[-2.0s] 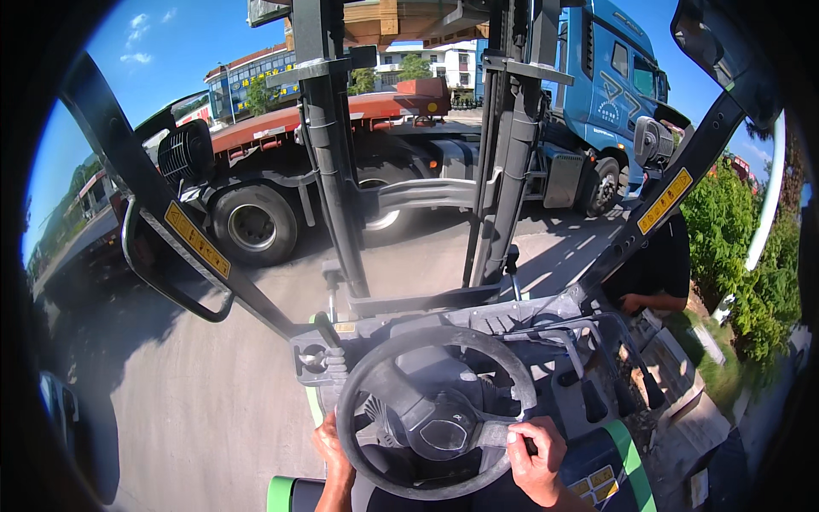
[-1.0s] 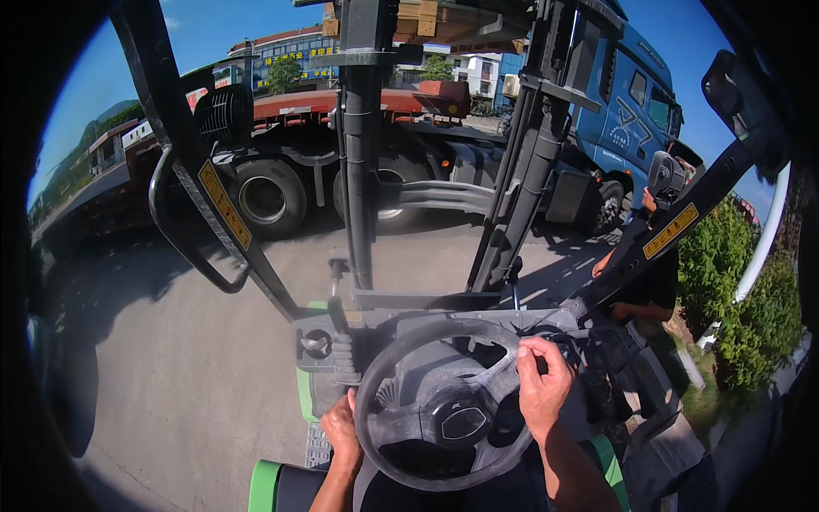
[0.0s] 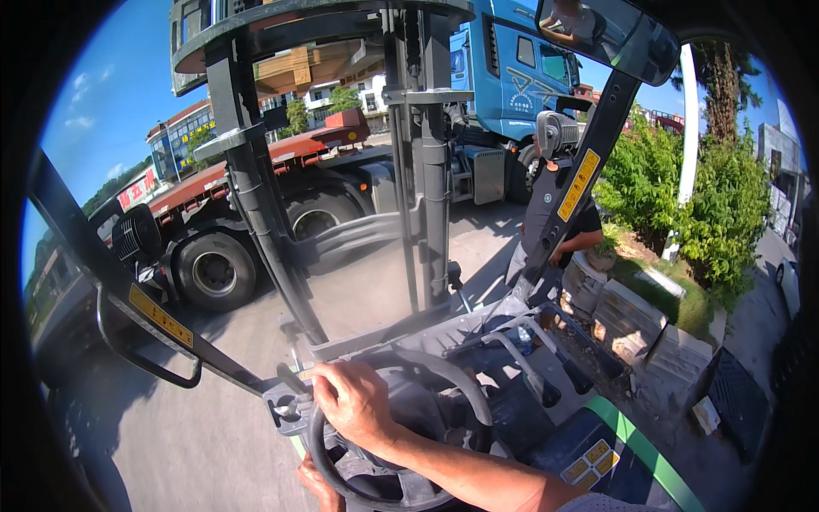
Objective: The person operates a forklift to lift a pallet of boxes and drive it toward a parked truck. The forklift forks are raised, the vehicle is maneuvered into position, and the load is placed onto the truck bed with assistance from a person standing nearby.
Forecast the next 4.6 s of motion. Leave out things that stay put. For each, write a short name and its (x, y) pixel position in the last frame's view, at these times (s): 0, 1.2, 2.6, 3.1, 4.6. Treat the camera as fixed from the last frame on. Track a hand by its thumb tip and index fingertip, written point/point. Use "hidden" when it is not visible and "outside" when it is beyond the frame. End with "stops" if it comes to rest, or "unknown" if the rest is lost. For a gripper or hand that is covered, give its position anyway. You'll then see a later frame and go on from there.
black steering wheel: (402, 430) (390, 439) (360, 444) (349, 446) (308, 453)
green and black forklift: (403, 343) (397, 346) (383, 348) (350, 348) (306, 351)
wooden pallet of boxes: (320, 61) (311, 65) (295, 78) (274, 68) (248, 70)
left hand: (317, 450)/(327, 462) (309, 450)/(319, 464) (285, 446)/(293, 465) (283, 448)/(294, 456) (259, 441)/(272, 449)
right hand: (320, 378)/(317, 371) (458, 454)/(459, 451) (428, 471)/(429, 468) (417, 474)/(418, 472) (371, 491)/(370, 488)

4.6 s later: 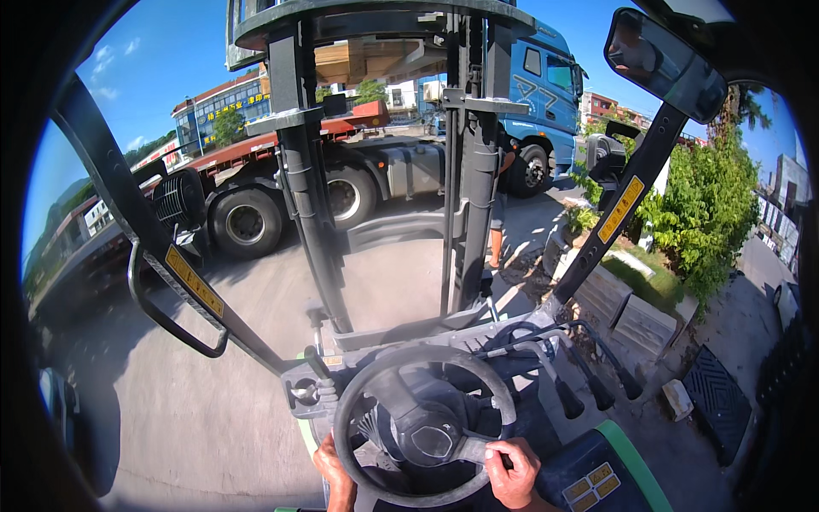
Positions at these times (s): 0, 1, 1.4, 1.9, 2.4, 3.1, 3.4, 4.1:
black steering wheel: (426, 430) (407, 436) (400, 438) (391, 442) (383, 445) (370, 446) (365, 445) (356, 445)
green and black forklift: (420, 338) (395, 346) (386, 346) (377, 348) (368, 352) (356, 353) (359, 354) (351, 352)
wooden pallet of boxes: (377, 58) (350, 60) (343, 60) (334, 58) (326, 63) (314, 53) (318, 48) (309, 52)
left hand: (335, 431)/(343, 437) (323, 433)/(334, 441) (317, 430)/(332, 440) (313, 431)/(324, 442) (308, 433)/(319, 446) (313, 436)/(315, 444) (310, 435)/(317, 443) (304, 432)/(311, 445)
right hand: (487, 450)/(491, 446) (466, 476)/(468, 470) (447, 488)/(450, 484) (407, 509)/(407, 507) outside (270, 433)/(268, 429) (278, 401)/(276, 397) (294, 378)/(293, 372)

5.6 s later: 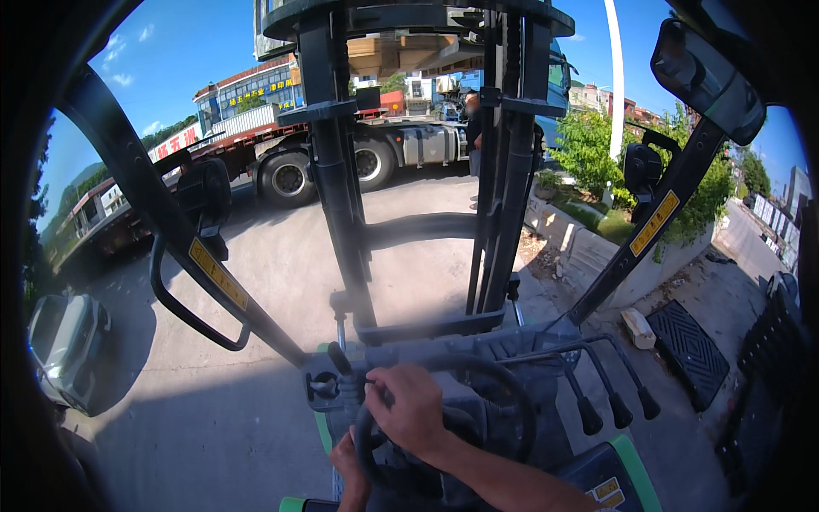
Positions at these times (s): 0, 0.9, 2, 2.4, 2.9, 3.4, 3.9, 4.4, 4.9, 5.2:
black steering wheel: (445, 431) (443, 434) (447, 435) (453, 432) (466, 428) (468, 425) (484, 423) (502, 413) (507, 366) (523, 356)
green and black forklift: (435, 346) (437, 345) (451, 349) (455, 346) (467, 344) (460, 343) (478, 344) (489, 336) (493, 297) (508, 289)
wooden pallet of boxes: (403, 54) (408, 59) (417, 48) (421, 48) (430, 47) (418, 46) (434, 44) (444, 44) (453, 63) (471, 74)
left hand: (354, 427)/(359, 439) (350, 406)/(350, 411) (348, 403)/(353, 413) (353, 404)/(355, 411) (358, 399)/(362, 413) (366, 399)/(370, 413) (373, 400)/(376, 410) (387, 397)/(390, 408) (406, 371)/(412, 384) (413, 367)/(418, 381)
right hand: (374, 385)/(373, 378) (405, 511)/(406, 509) (340, 437)/(339, 425) (352, 430)/(349, 415) (427, 371)/(427, 364) (521, 449)/(524, 444) (418, 383)/(419, 375) (465, 358)/(466, 352) (461, 433)/(459, 424) (522, 312)/(523, 306)

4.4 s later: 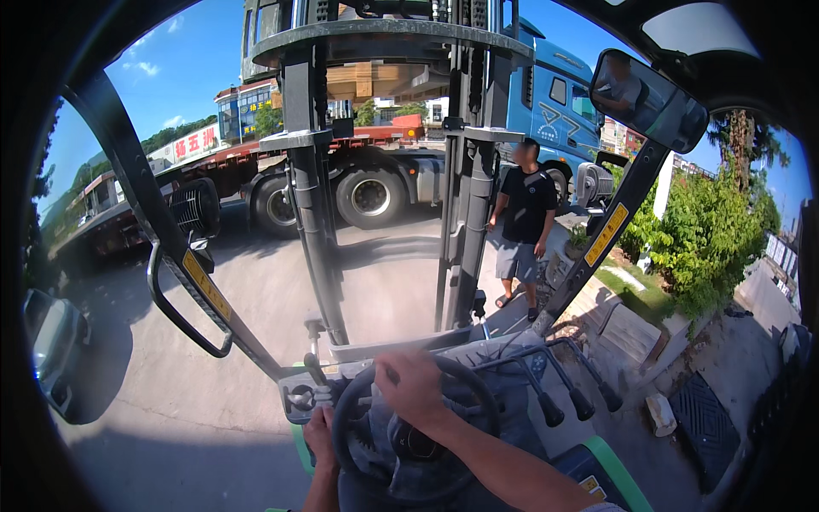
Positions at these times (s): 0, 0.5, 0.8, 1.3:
black steering wheel: (416, 430) (441, 390) (455, 380) (451, 379)
green and black forklift: (409, 351) (434, 321) (447, 313) (438, 314)
wooden pallet of boxes: (380, 79) (407, 97) (419, 106) (416, 102)
left hand: (326, 405)/(329, 417) (347, 383)/(354, 398) (356, 381)/(360, 397) (362, 375)/(366, 390)
right hand: (384, 368)/(385, 362) (381, 446)/(378, 436) (460, 337)/(461, 331) (491, 417)/(492, 407)

